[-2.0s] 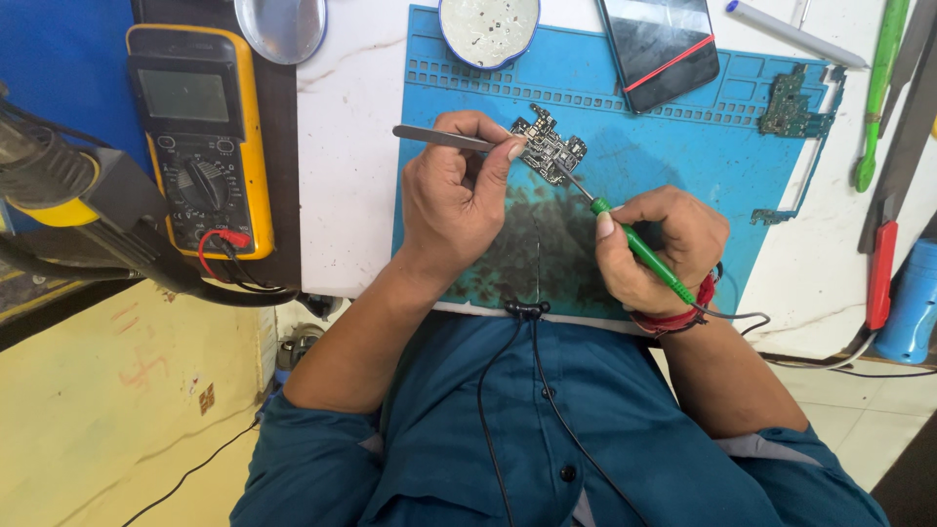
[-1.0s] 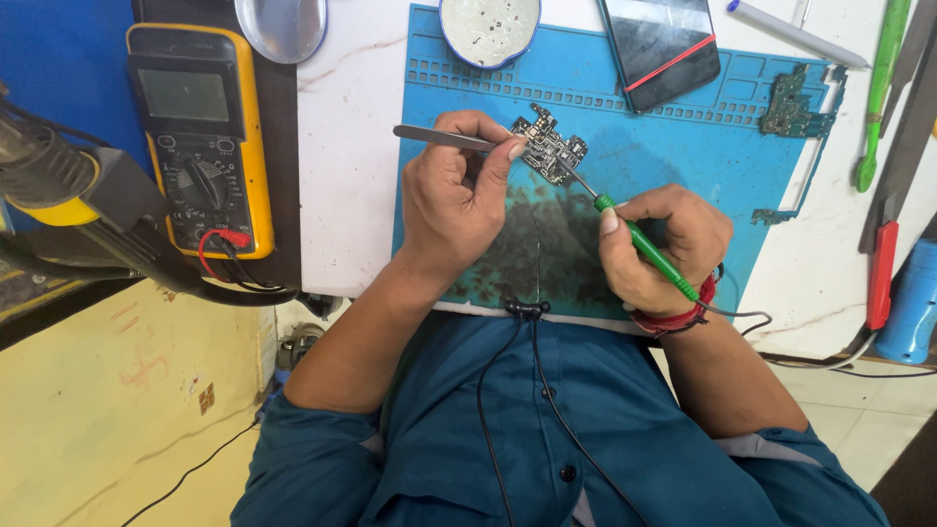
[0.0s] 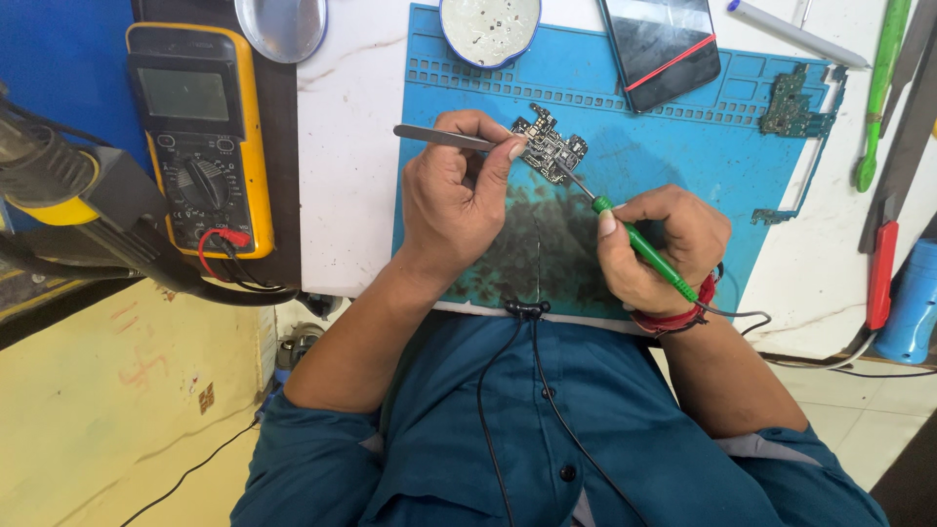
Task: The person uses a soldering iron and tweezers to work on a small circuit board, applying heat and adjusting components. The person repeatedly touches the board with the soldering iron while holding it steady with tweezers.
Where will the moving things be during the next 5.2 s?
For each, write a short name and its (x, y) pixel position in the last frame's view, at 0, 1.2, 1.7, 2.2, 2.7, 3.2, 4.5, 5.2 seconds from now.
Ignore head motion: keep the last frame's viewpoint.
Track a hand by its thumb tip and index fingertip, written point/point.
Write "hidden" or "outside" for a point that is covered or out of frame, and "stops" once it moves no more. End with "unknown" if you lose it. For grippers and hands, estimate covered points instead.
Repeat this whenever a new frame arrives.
green soldering iron: (627, 231) (636, 225) (618, 195) (621, 186) (616, 195) (619, 195) (620, 241) (619, 238)
metal tweezers: (454, 139) (456, 139) (465, 142) (473, 150) stops
small black circuit board: (548, 146) (550, 147) (553, 157) (549, 169) (550, 153) stops
left hand: (517, 138)/(502, 136) (518, 139)/(502, 136) (524, 144)/(508, 142) (530, 156)/(511, 152) stops
right hand: (609, 212)/(625, 217) (621, 200)/(633, 204) (574, 204)/(600, 157) (598, 190)/(601, 146) (593, 213)/(596, 178) (606, 217)/(614, 171) (599, 226)/(613, 221) (601, 225)/(612, 219)

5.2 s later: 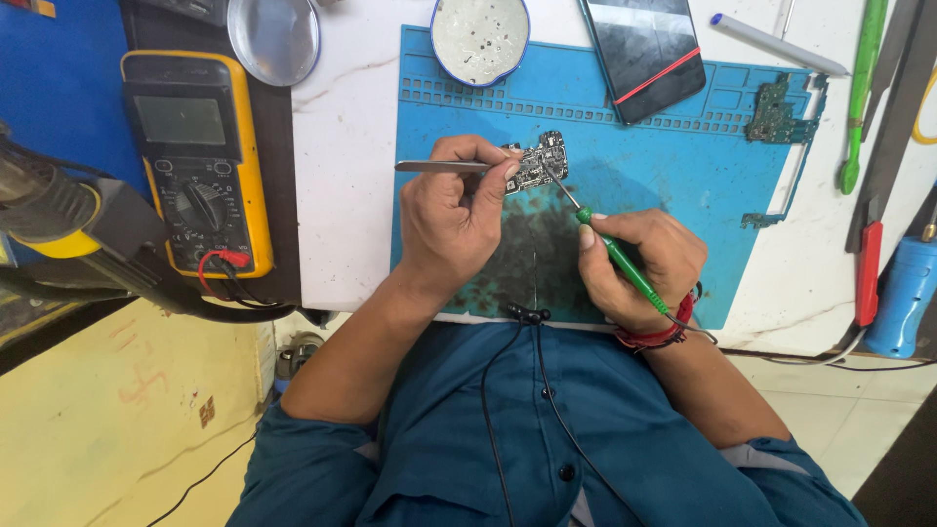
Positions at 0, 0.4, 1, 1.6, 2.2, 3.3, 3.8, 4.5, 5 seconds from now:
right hand: (587, 229)/(599, 223) (587, 228)/(599, 223) (587, 229)/(599, 223) (587, 228)/(598, 223) (587, 228)/(599, 224) (593, 232)/(602, 232) (593, 230)/(604, 232) (600, 231)/(611, 235) (606, 225)/(614, 228)

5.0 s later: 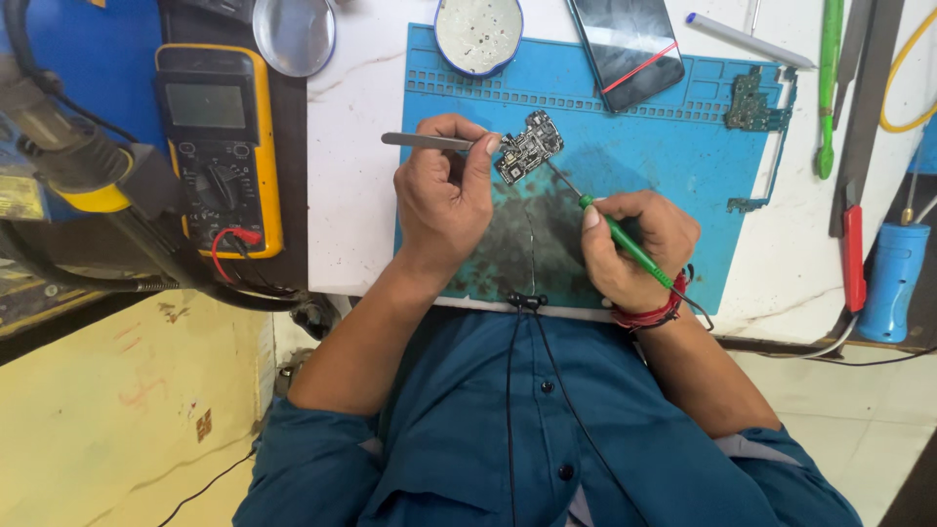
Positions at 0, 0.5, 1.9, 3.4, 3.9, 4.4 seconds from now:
metal tweezers: (439, 142) (448, 169) stops
left hand: (492, 137)/(476, 130) (501, 161)/(491, 152) stops

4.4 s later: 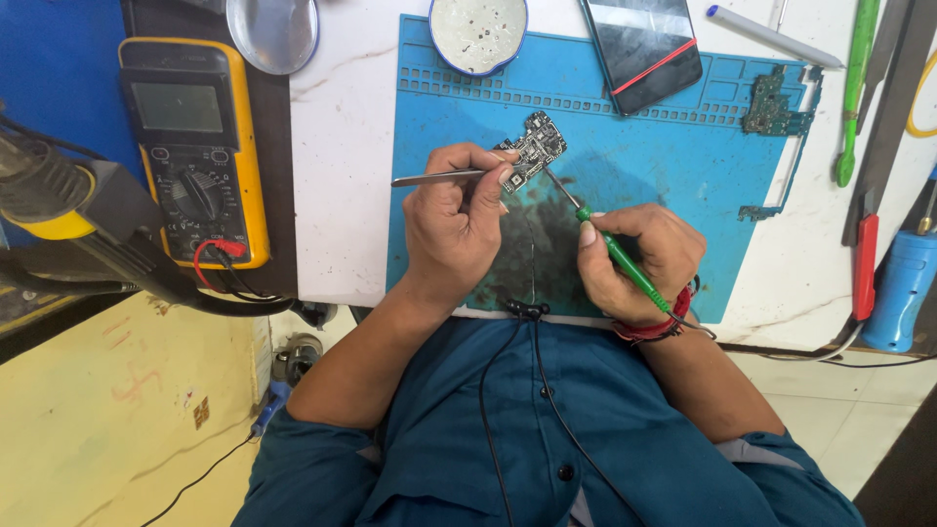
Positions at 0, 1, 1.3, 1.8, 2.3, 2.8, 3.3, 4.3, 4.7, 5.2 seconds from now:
right hand: (587, 224)/(601, 225) (594, 220)/(605, 221) (596, 218)/(607, 219) (594, 218)/(604, 218) (593, 218)/(604, 218) (597, 218)/(607, 221) (598, 216)/(607, 218) (603, 215)/(613, 218) (606, 212)/(616, 215) (608, 208)/(616, 210)

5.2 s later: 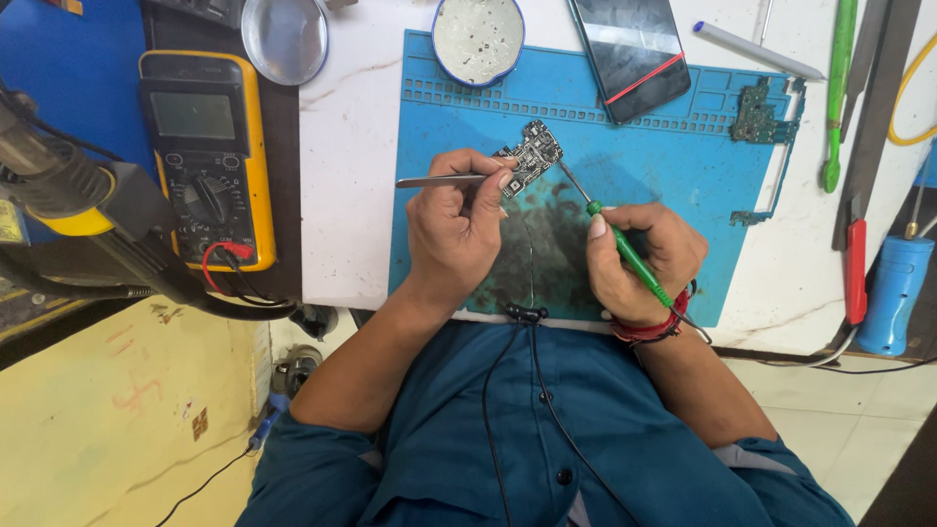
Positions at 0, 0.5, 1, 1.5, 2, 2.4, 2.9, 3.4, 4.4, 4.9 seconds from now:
metal tweezers: (451, 179) (451, 180) (451, 180) (452, 179) (452, 179) (452, 179) (452, 179) (452, 179) (454, 178) (432, 186)

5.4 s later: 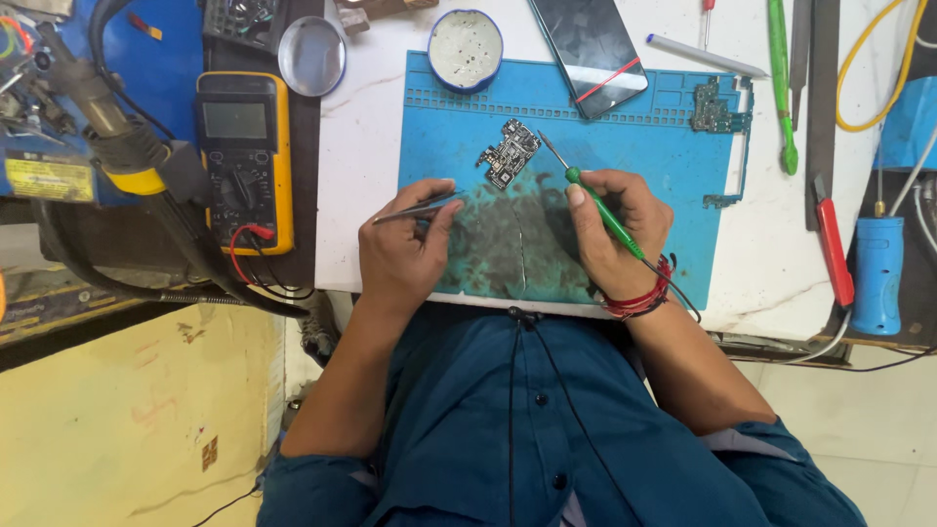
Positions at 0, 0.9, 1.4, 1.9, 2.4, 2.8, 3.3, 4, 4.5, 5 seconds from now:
green soldering iron: (590, 196) (568, 218) (564, 219) stops
metal tweezers: (420, 208) (436, 163) stops
small black circuit board: (508, 154) (509, 135) stops
left hand: (456, 203)/(446, 186) (480, 154)/(478, 149) stops
right hand: (578, 189)/(588, 178) (550, 206)/(560, 203) (549, 209)/(557, 203) stops

